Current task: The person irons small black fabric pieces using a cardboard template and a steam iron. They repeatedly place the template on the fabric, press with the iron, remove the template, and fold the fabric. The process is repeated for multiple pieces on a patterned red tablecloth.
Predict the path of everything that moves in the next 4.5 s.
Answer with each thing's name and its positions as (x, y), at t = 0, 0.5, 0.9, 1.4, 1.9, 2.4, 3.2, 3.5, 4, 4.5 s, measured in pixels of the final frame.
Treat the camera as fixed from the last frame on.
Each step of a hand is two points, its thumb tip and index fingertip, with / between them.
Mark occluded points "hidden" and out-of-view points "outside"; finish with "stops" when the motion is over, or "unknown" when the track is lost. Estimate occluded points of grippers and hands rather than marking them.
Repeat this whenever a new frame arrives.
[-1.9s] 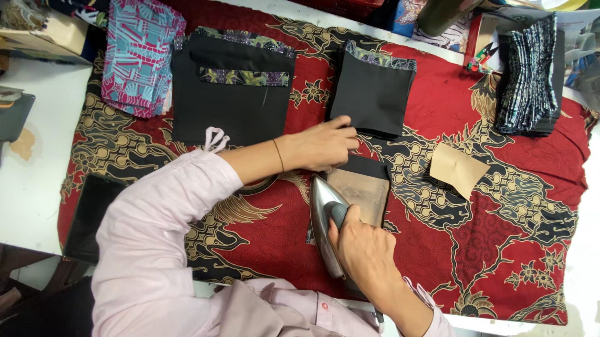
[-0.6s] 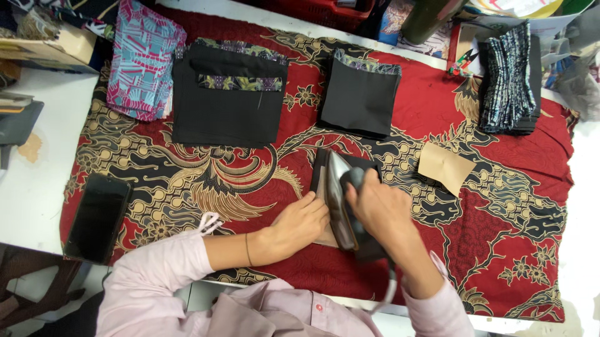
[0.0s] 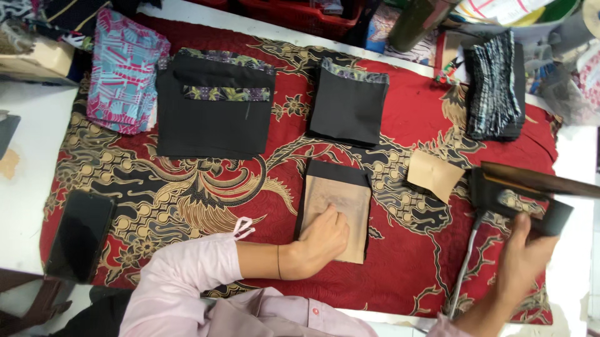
small tan cardboard piece: (434, 175) (406, 166) (301, 198) (326, 183) (450, 161) (454, 155) stops
black fabric piece with floral trim: (337, 174) (337, 174) (337, 174) (337, 174) (337, 174) (366, 165) (368, 167) (369, 174) (366, 186) (352, 191)
left hand: (333, 237)/(335, 225) (339, 252)/(338, 237) (341, 261)/(338, 253) (346, 253)/(344, 240) (344, 229)/(362, 215) (354, 227)/(370, 213) (352, 228)/(372, 209) (351, 229)/(370, 208) (353, 230)/(370, 209) (349, 232)/(372, 210)
right hand: (516, 214)/(526, 214) (412, 186)/(392, 160) (304, 225)/(290, 218) (332, 202)/(308, 187) (418, 188)/(420, 173) (378, 178)/(388, 167) (383, 192)/(386, 184) (382, 197)/(385, 189) (393, 213)/(388, 199) (530, 202)/(539, 208)

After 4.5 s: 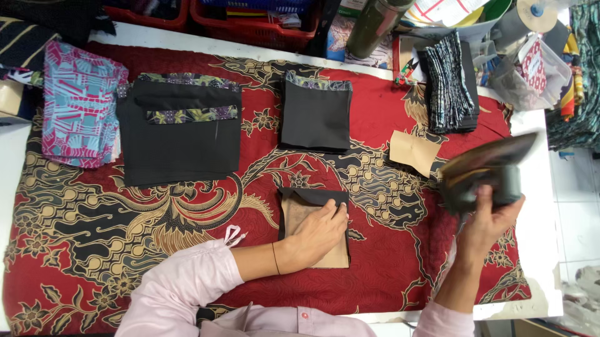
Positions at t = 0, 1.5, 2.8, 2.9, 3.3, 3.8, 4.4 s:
grey steam iron: (484, 178) (377, 215) (377, 215) (377, 215) (368, 206) (328, 182) (340, 197)
black fabric piece with floral trim: (316, 198) (253, 190) (249, 185) (253, 185) (269, 222) stops
left hand: (326, 238)/(345, 212) (278, 209)/(278, 192) (277, 210)/(277, 191) (277, 209)/(279, 195) (278, 209)/(277, 200) (281, 210)/(274, 197) (277, 207)/(279, 194)
right hand: (482, 184)/(491, 188) (296, 194)/(298, 177) (287, 214)/(278, 194) (291, 222)/(281, 203) (342, 194)/(377, 193) (299, 196)/(324, 181) (314, 208)/(338, 194)

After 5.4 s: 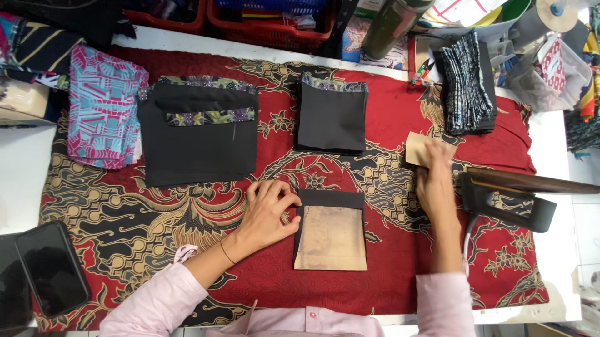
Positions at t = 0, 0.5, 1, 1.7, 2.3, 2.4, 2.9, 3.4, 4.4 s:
large stained cardboard template: (332, 236) (332, 236) (332, 236) (332, 236) (330, 234) (337, 239) (415, 170) stops
small tan cardboard piece: (429, 151) (347, 197) (333, 195) (404, 201) (413, 212) stops
black fabric piece with floral trim: (332, 199) (332, 199) (332, 199) (332, 199) (332, 199) (332, 199) (332, 199) (338, 241) (334, 113)
left hand: (298, 221)/(296, 206) (296, 224)/(293, 205) (297, 227)/(291, 198) (290, 221)/(300, 194) (288, 217)/(299, 192) (289, 217)/(299, 192) (284, 270)/(284, 263) (286, 265)/(290, 259) (306, 78)/(304, 81)
right hand: (423, 170)/(427, 143) (346, 218)/(329, 189) (337, 219)/(318, 193) (389, 224)/(387, 197) (360, 275)/(350, 262) (385, 270)/(374, 263) (413, 242)/(415, 229) (354, 280)/(360, 261) (365, 85)/(368, 84)

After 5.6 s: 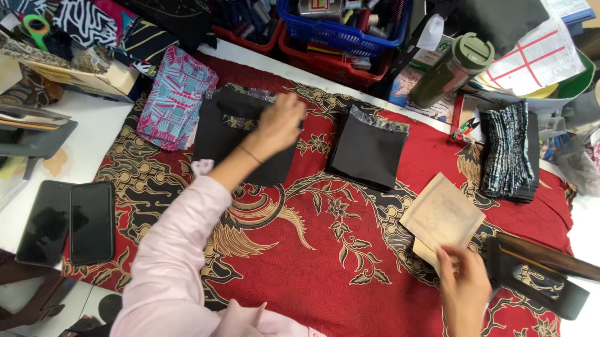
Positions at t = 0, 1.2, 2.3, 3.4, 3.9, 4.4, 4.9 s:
grey steam iron: (539, 271) (551, 272) (519, 324) (539, 270) stops
large stained cardboard template: (442, 215) (442, 215) (442, 215) (454, 211) (337, 240) (335, 245) (336, 249)
black fabric piece with floral trim: (255, 114) (350, 274) (330, 256) (341, 233) (341, 240) stops
left hand: (295, 128)/(299, 117) (355, 224)/(354, 218) (324, 222)/(320, 206) (337, 276)/(339, 273) (311, 230)/(313, 212) (302, 265)/(317, 204) (297, 276)/(318, 209)
right hand: (441, 254)/(446, 250) (564, 283)/(567, 288) (530, 305)/(537, 309) (461, 258)/(462, 236) (359, 284)/(347, 257) (345, 290)/(347, 267) (359, 290)/(360, 270)

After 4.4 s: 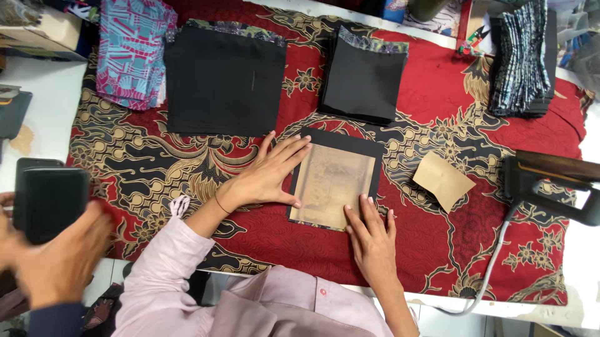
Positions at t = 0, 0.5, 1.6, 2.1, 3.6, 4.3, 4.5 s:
left hand: (300, 210)/(308, 145) (296, 222)/(310, 150) (300, 227)/(313, 158) (299, 232)/(311, 160) (343, 218)/(352, 214) (360, 236)/(368, 227) (361, 236)/(371, 227)
right hand: (347, 229)/(347, 207) (361, 228)/(361, 208) (363, 238)/(366, 209) (361, 240)/(364, 212) (362, 237)/(385, 218) (364, 241)/(381, 241) (364, 239)/(378, 240)

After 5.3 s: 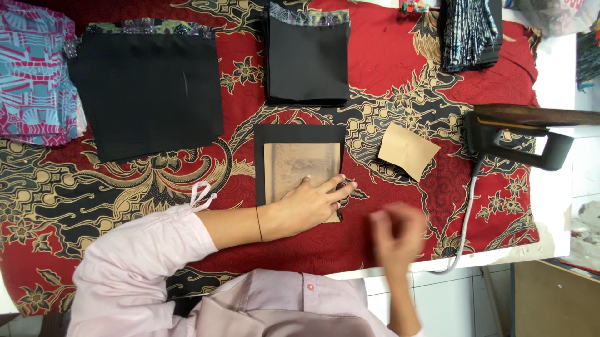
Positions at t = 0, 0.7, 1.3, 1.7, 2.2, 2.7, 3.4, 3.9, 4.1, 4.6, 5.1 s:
grey steam iron: (520, 134) (520, 134) (520, 134) (520, 134) (520, 134) (520, 134) (520, 134) (392, 223) (367, 230) (348, 219) (342, 180)
left hand: (328, 213)/(331, 204) (320, 209)/(336, 201) (288, 213)/(303, 168) (288, 215)/(303, 169) (335, 198)/(338, 188) (335, 209)/(339, 203) (323, 208)/(338, 199) (326, 207)/(337, 200) (323, 206)/(337, 200) (309, 206)/(319, 172) (298, 206)/(311, 166)
right hand: (378, 213)/(392, 209) (497, 174)/(525, 169) (317, 220)/(318, 206) (321, 220)/(319, 207) (333, 219)/(351, 198) (340, 223)/(346, 214) (495, 158)/(520, 155) (408, 212)/(428, 215) (379, 222)/(399, 228) (363, 209)/(386, 216) (356, 167)/(379, 172)

